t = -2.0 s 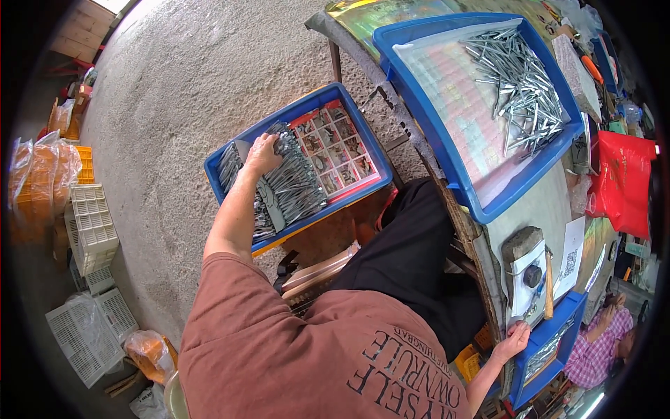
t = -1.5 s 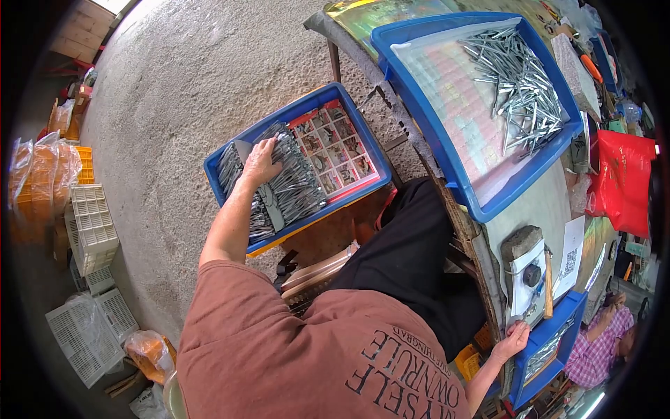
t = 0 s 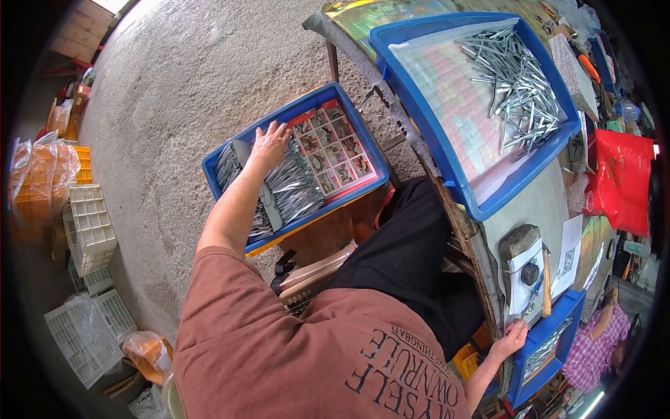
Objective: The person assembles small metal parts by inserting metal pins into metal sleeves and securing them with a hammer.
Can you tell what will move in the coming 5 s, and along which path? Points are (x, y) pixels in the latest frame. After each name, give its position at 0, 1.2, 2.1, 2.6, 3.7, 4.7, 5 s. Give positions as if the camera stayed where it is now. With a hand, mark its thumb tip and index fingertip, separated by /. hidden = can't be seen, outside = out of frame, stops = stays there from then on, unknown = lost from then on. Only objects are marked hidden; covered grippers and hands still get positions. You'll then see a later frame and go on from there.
slim tweezer-like metal piece: hidden hidden hidden hidden (499, 326) (479, 283) (479, 279)
left hand: (282, 144)/(288, 128) (260, 158)/(268, 148) (260, 156)/(260, 152) (258, 162)/(259, 157) (466, 306)/(480, 297) (484, 286)/(481, 285) (482, 287)/(483, 282)
right hand: (524, 320)/(513, 328) (523, 320)/(513, 324) (523, 320)/(513, 325) (522, 320)/(513, 324) (502, 328)/(497, 324) (512, 263)/(533, 256) (513, 263)/(535, 262)

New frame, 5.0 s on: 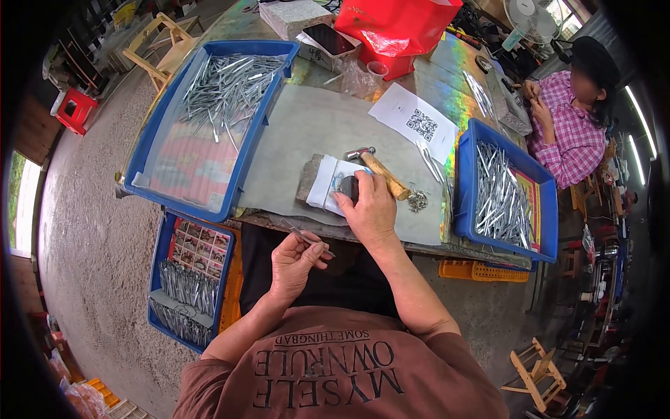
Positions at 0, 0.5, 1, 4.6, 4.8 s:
slim tweezer-like metal piece: (310, 241) (310, 237) (322, 229) (332, 239) (341, 225)
tiny metal pin: hidden hidden hidden (428, 215) (401, 235)
left hand: (320, 244)/(319, 240) (323, 244)/(323, 240) (330, 231)/(331, 227) (345, 244)/(347, 239) (352, 232)/(355, 231)
right hand: (340, 197)/(358, 173) (342, 199)/(362, 176) (363, 238)/(362, 234) (428, 219)/(430, 215) (405, 238)/(404, 234)

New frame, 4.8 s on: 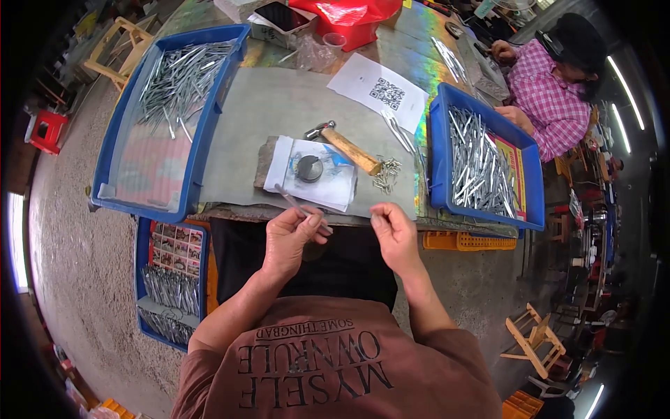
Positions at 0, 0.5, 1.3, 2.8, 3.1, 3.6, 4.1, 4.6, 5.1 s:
wooden-handled ball-peen hammer: (344, 146) (344, 146) (344, 146) (344, 146) (344, 146) (350, 147) (385, 141) (456, 126) (491, 124)
slim tweezer-like metal piece: (304, 209) (303, 212) (300, 211) (296, 152) (303, 154) (324, 164) (326, 163) (330, 161) (331, 162)
tiny metal pin: (372, 214) (337, 230) (331, 224) hidden hidden hidden hidden hidden hidden
left hand: (316, 216)/(321, 214) (313, 215)/(319, 214) (313, 218)/(317, 213) (307, 159)/(309, 160) (310, 165)/(310, 162) (321, 171)/(319, 167) stops
right hand: (375, 217)/(374, 213) (341, 234)/(344, 226) (335, 226)/(346, 215) (358, 226)/(356, 221) (397, 169)/(394, 163) (352, 155)/(356, 129) (405, 190)/(400, 160) (458, 206)/(471, 142) (476, 210)/(501, 144)

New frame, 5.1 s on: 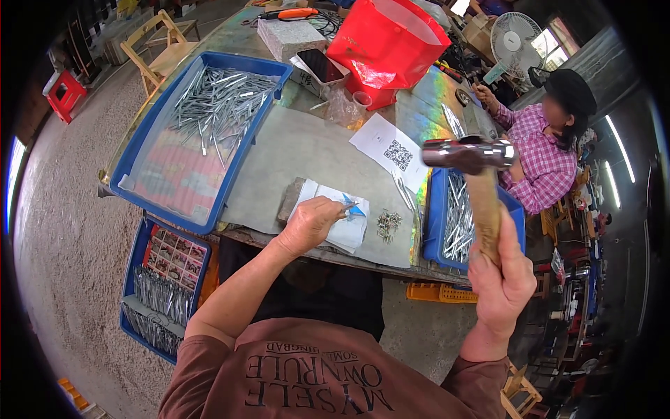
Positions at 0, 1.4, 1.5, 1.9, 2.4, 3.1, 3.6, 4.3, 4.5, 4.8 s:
wooden-handled ball-peen hammer: (482, 199) (366, 203) (362, 200) stops
slim tweezer-like metal piece: (347, 208) (327, 181) (316, 177) (301, 177) (272, 194) stops
slim tweezer-like metal piece: hidden hidden hidden hidden hidden (224, 160) (223, 144) (323, 252) (312, 247) (314, 250)
left hand: (343, 214)/(340, 212) (336, 197)/(334, 197) (330, 190)/(330, 194) (314, 185)/(317, 191) (266, 205)/(264, 204) (221, 155)/(213, 154) (225, 152)/(226, 149) (334, 266)/(334, 263) (326, 262)/(327, 261) (325, 264)/(327, 264)
right hand: (464, 255)/(487, 210) (374, 214)/(368, 196) (369, 207)/(360, 191) (378, 200)/(367, 192) (397, 222)/(382, 220) (396, 234)/(382, 236) (395, 243)/(383, 247) (337, 275)/(330, 278) (378, 256)/(376, 253) (399, 234)/(400, 230)

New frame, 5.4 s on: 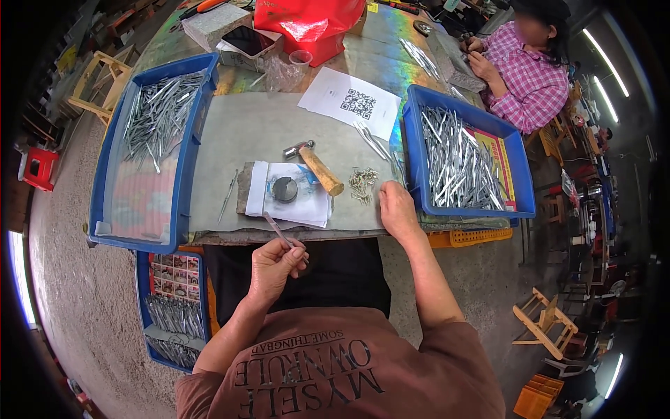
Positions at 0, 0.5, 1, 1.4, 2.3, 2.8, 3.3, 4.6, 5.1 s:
wooden-handled ball-peen hammer: (316, 167) (316, 167) (316, 167) (316, 167) (316, 167) (316, 167) (316, 167) (337, 148) (349, 167)
slim tweezer-like metal piece: (284, 237) (287, 236) (288, 218) (286, 223) (280, 223) (259, 174) (270, 171) (298, 175) (300, 177)
tiny metal pin: hidden (383, 190) (340, 232) (322, 240) (314, 233) hidden hidden hidden hidden
left hand: (301, 248)/(303, 247) (304, 248)/(308, 246) (303, 226)/(307, 231) (299, 228)/(304, 230) (296, 228)/(300, 228) (278, 182)/(280, 183) (285, 180)/(286, 181) (299, 186)/(294, 185) (300, 187)/(296, 185)
right hand: (382, 193)/(384, 192) (383, 193)/(385, 190) (341, 235)/(347, 226) (324, 245)/(330, 236) (320, 235)/(327, 224) (335, 241)/(337, 232) (341, 242)/(341, 235) (353, 180)/(343, 159) (388, 216)/(381, 168)

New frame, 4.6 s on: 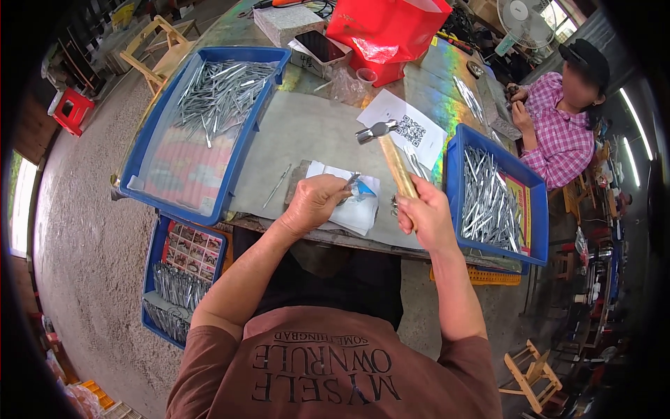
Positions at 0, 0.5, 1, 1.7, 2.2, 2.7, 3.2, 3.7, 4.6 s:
wooden-handled ball-peen hammer: (395, 166) (410, 184) (425, 172) (481, 167) (411, 180) (367, 181) stops
slim tweezer-like metal piece: (350, 182) (354, 184) (355, 187) (358, 187) (356, 179) (307, 163) (280, 183) (283, 181) (285, 188)
left hand: (349, 192)/(344, 190) (350, 194)/(346, 190) (350, 195)/(345, 192) (353, 195)/(349, 192) (350, 192)/(344, 191) (310, 181)/(308, 180) (271, 188)/(266, 188) (266, 192)/(263, 191) (228, 144)/(226, 142)
right hand: (403, 197)/(395, 177) (432, 232)/(434, 190) (452, 226)/(455, 181) (464, 229)/(473, 181) (422, 219)/(423, 185) (379, 183)/(370, 169) (406, 184)/(392, 180) (411, 210)/(394, 209) (393, 228)/(379, 232)

